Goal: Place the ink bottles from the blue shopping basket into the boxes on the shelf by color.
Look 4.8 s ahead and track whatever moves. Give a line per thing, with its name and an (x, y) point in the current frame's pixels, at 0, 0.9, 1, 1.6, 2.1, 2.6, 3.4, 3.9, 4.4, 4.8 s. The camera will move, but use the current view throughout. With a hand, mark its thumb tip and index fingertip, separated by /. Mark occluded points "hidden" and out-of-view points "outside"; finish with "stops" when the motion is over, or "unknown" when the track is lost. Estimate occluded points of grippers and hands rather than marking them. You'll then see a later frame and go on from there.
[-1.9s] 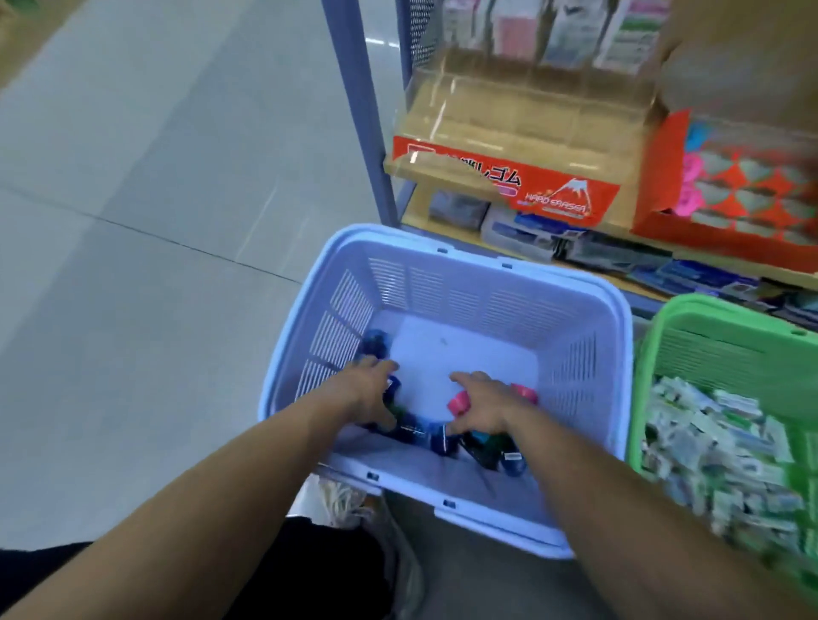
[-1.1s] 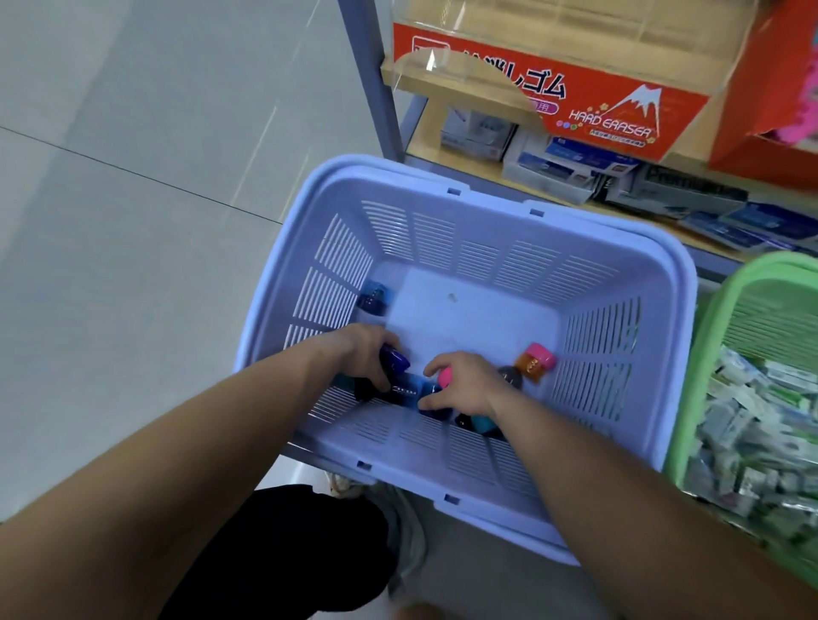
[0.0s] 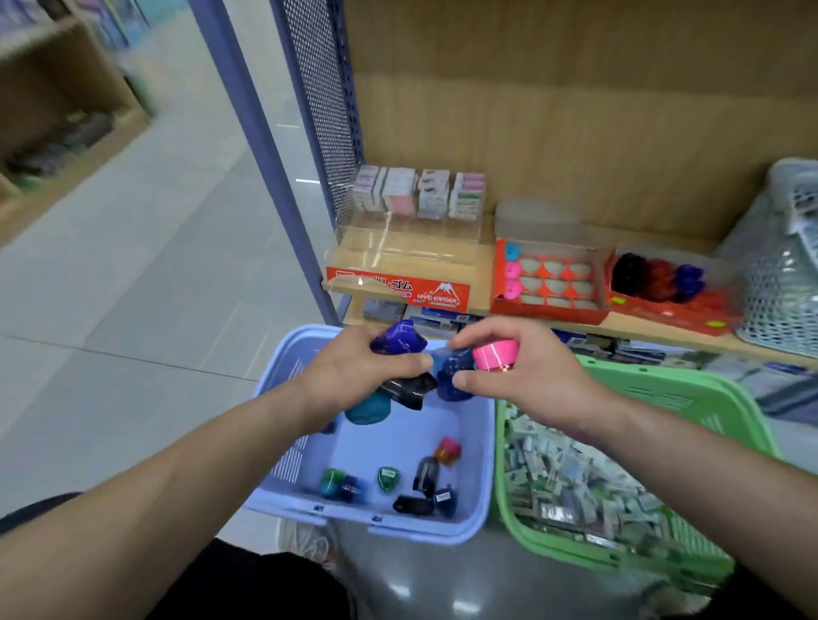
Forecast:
pink-capped orange ink bottle: (496, 355) (582, 329) (576, 328) (571, 318) (552, 315) (562, 324) (539, 276) (537, 272) stops
navy-capped blue ink bottle: (452, 373) (548, 318) (542, 316) (523, 300) (516, 300) (509, 295) (488, 282) (495, 267) (548, 278) (554, 273)
violet-blue ink bottle: (399, 339) (510, 298) (505, 296) (488, 280) (482, 281) (477, 277) (459, 271) (464, 256) (508, 260) (503, 260)
black ink bottle: (408, 390) (512, 365) (507, 364) (491, 346) (486, 347) (482, 339) (468, 327) (477, 311) (519, 324) (514, 317)
teal-capped green ink bottle: (368, 408) (479, 360) (474, 358) (459, 342) (455, 343) (453, 336) (442, 324) (451, 311) (485, 326) (481, 319)
left hand: (430, 362)/(423, 359) (551, 345)/(526, 320) (545, 345)/(520, 318) (528, 322)/(500, 304) (519, 326)/(493, 306) (510, 318)/(490, 300) (489, 304)/(471, 289) (500, 289)/(481, 276) (541, 296)/(536, 278) (542, 289)/(522, 281)
right hand: (454, 381)/(454, 351) (538, 349)/(551, 309) (533, 347)/(544, 305) (533, 327)/(544, 299) (536, 344)/(543, 295) (544, 337)/(548, 308) (529, 290)/(536, 265) (528, 274)/(514, 262) (540, 313)/(535, 270) (542, 302)/(548, 259)

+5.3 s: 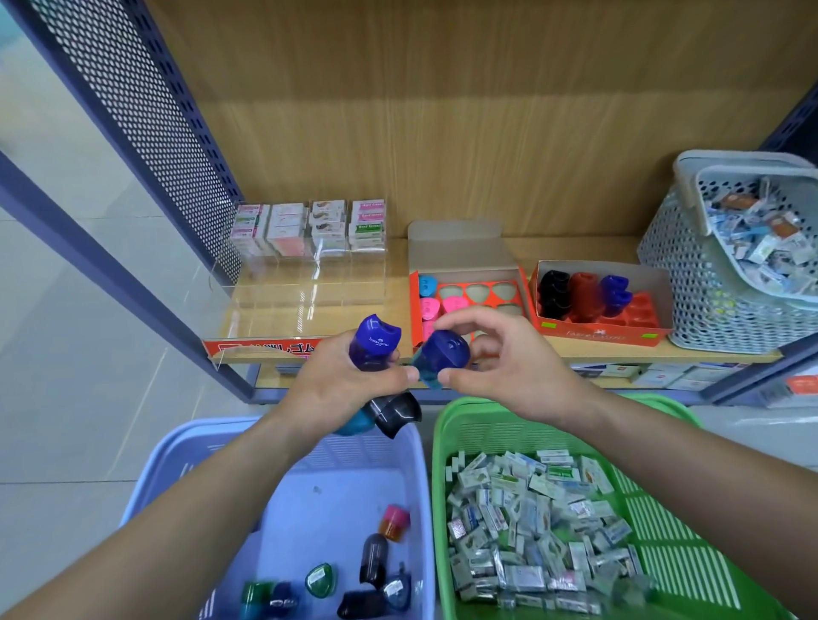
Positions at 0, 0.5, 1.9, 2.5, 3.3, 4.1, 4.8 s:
navy-capped blue ink bottle: (441, 355) (475, 342) (458, 331) stops
violet-blue ink bottle: (373, 343) (358, 350) (354, 353) (355, 354) (361, 351) (367, 328) (351, 326)
black ink bottle: (395, 412) (376, 417) (369, 417) (369, 419) (375, 415) (395, 381) (434, 326)
teal-capped green ink bottle: (357, 422) (338, 428) (338, 425) (339, 424) (344, 423) (363, 399) (339, 401)
pink-capped orange ink bottle: (429, 329) (429, 329) (429, 329) (432, 330) (468, 294) (483, 302) (483, 302)
left hand: (415, 374)/(396, 361) (396, 382)/(376, 373) (390, 382)/(368, 364) (389, 382)/(367, 366) (396, 380)/(373, 363) (407, 346)/(384, 344) (363, 327)/(365, 339)
right hand: (441, 377)/(436, 329) (482, 360)/(461, 321) (443, 326)/(455, 312) (423, 346)/(433, 322) (463, 302)/(471, 282) (446, 323)/(431, 313) (437, 344)/(428, 312)

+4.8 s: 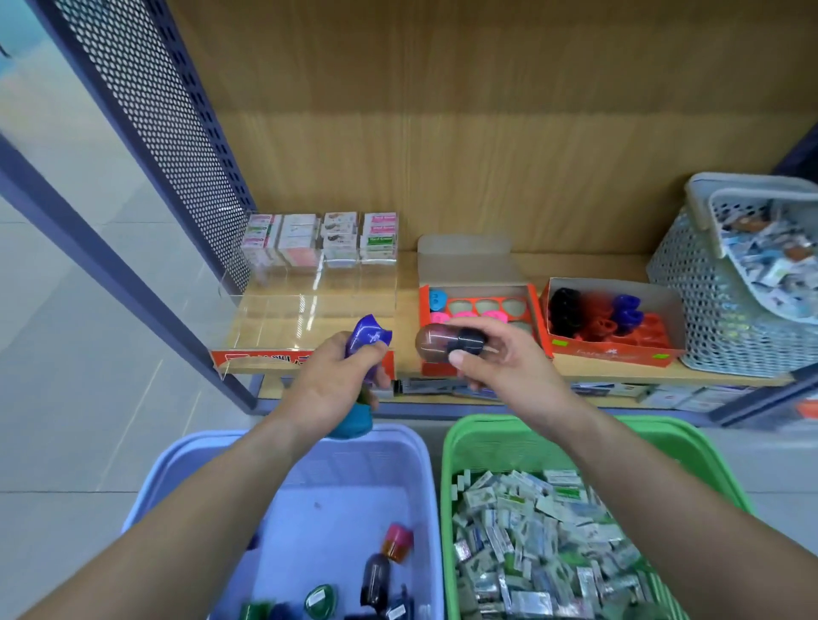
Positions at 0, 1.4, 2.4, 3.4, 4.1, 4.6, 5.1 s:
violet-blue ink bottle: (367, 340) (520, 350) (523, 346) (504, 328) (645, 311) (638, 328) (635, 330)
black ink bottle: (451, 343) (664, 313) (656, 307) stops
teal-capped green ink bottle: (353, 417) (487, 411) (473, 414) (384, 389) (478, 384) (489, 375) (485, 343)
left hand: (379, 342)/(380, 354) (532, 356)/(527, 346) (523, 359)/(518, 344) (391, 388)/(402, 363) (510, 362)/(492, 353) (510, 396)/(511, 349) (494, 364)/(486, 324)
right hand: (453, 361)/(444, 328) (679, 320)/(668, 304) (555, 354)/(538, 320) (514, 330)/(515, 318) (657, 309)/(652, 297) (646, 332)/(638, 314) (516, 353)/(511, 325)

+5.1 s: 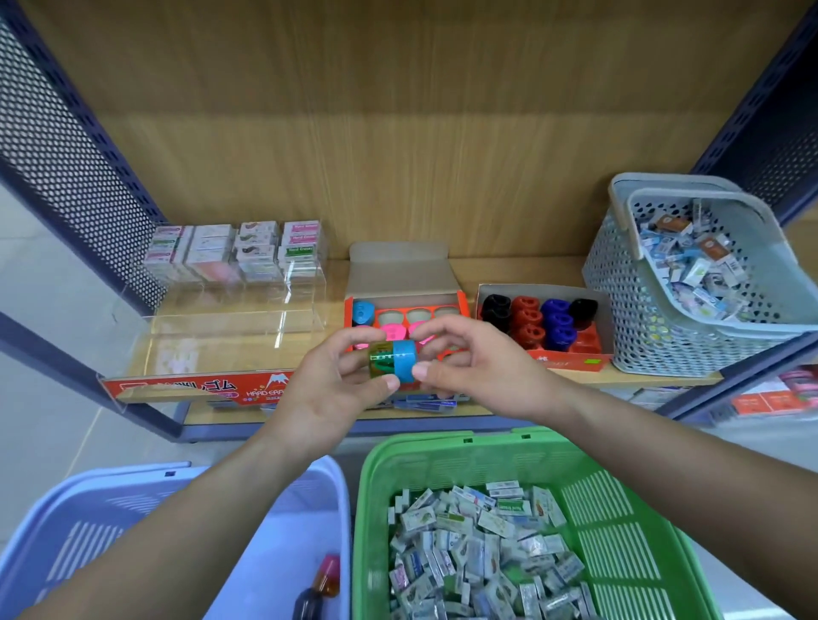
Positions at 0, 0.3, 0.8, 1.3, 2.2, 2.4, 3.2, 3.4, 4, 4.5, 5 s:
teal-capped green ink bottle: (394, 360) (391, 358) (398, 358) (397, 360) (390, 311) stops
pink-capped orange ink bottle: (329, 575) (329, 575) (329, 575) (329, 575) (329, 575) (329, 575) (329, 575) (279, 616) (228, 559) (194, 598) (420, 539)
black ink bottle: (308, 606) (308, 606) (308, 606) (308, 606) (308, 606) (308, 606) (308, 606) (308, 606) (239, 541) (217, 501) (345, 459)
teal-capped green ink bottle: outside outside outside outside outside outside outside outside (186, 601) (76, 586) (263, 538)
left hand: (393, 386)/(387, 342) (382, 378)/(389, 338) (389, 390)/(388, 344) (377, 377)/(384, 340) (313, 393)/(310, 364) (283, 457)/(285, 432) outside/(250, 613) outside (180, 600)/(194, 547) (145, 598)/(138, 587) (320, 505)/(300, 518)
right hand: (414, 373)/(411, 342) (405, 383)/(400, 335) (395, 382)/(396, 342) (399, 378)/(390, 335) (385, 318)/(390, 300) (341, 385)/(339, 372) outside/(307, 573) outside (202, 586)/(207, 567) outside/(140, 616) (381, 600)/(383, 510)

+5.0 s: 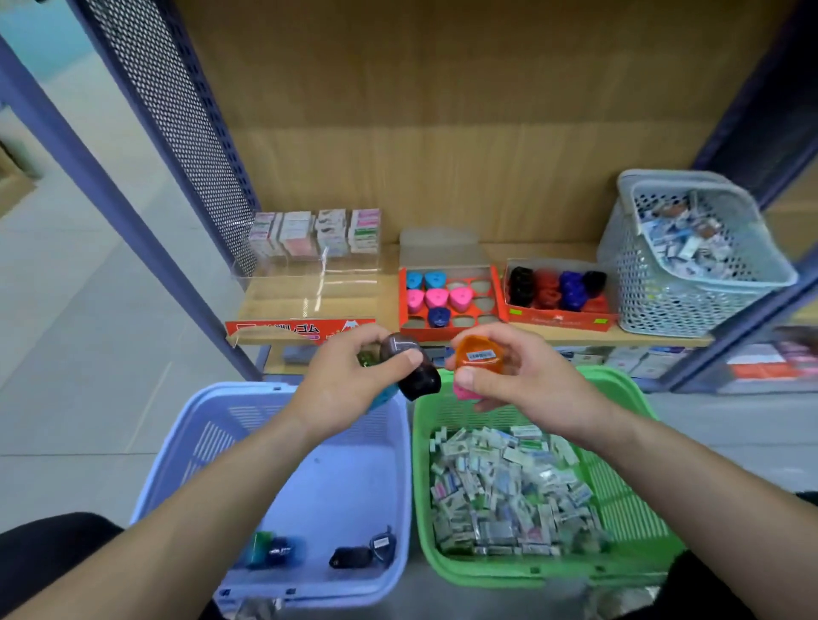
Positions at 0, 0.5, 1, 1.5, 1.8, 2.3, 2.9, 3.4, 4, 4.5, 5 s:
pink-capped orange ink bottle: (477, 363) (492, 335) (458, 333) (456, 340) (490, 330) (482, 292) (491, 300) (484, 294) stops
black ink bottle: (412, 366) (434, 359) (431, 366) (427, 369) (421, 360) (407, 352) (406, 353) (405, 336) (442, 317) (599, 299) (610, 294)
teal-capped green ink bottle: (376, 380) (407, 360) (401, 361) (399, 351) (393, 341) (378, 332) (377, 335) (374, 337) (401, 351) (458, 339) (491, 314)
left hand: (414, 353)/(401, 363) (444, 337)/(436, 339) (438, 346)/(432, 345) (437, 351)/(430, 349) (428, 342)/(420, 340) (412, 329)/(402, 331) (409, 332)/(400, 334) (401, 323)/(395, 323) (427, 313)/(428, 329) (480, 346)/(473, 334) (505, 321)/(498, 313)
right hand: (458, 380)/(454, 352) (460, 342)/(468, 309) (453, 326)/(442, 311) (445, 357)/(442, 319) (488, 344)/(478, 311) (484, 297)/(481, 277) (488, 304)/(488, 281) (475, 295)/(475, 279) (447, 318)/(439, 298) (591, 303)/(593, 290) (607, 299)/(610, 283)

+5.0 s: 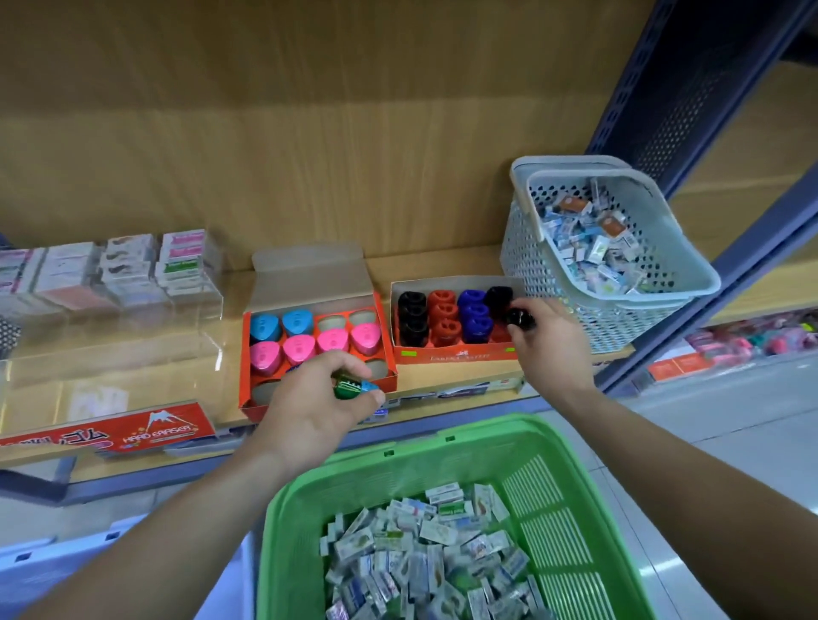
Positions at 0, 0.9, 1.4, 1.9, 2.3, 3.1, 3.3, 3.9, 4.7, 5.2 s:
teal-capped green ink bottle: (354, 389) (332, 383) (228, 402) (228, 417) (255, 389) (317, 318) (311, 318) (277, 347) hidden hidden
left hand: (380, 390)/(368, 380) (347, 409)/(350, 358) (250, 414)/(247, 361) (236, 410)/(228, 394) (241, 437)/(241, 402) (257, 462)/(254, 382) (249, 461)/(245, 392) outside outside outside
right hand: (514, 326)/(515, 305) (414, 365)/(406, 337) (254, 441)/(238, 340) (271, 439)/(229, 373) (280, 410)/(283, 363) (331, 324)/(330, 318) (326, 332)/(326, 319) outside outside outside

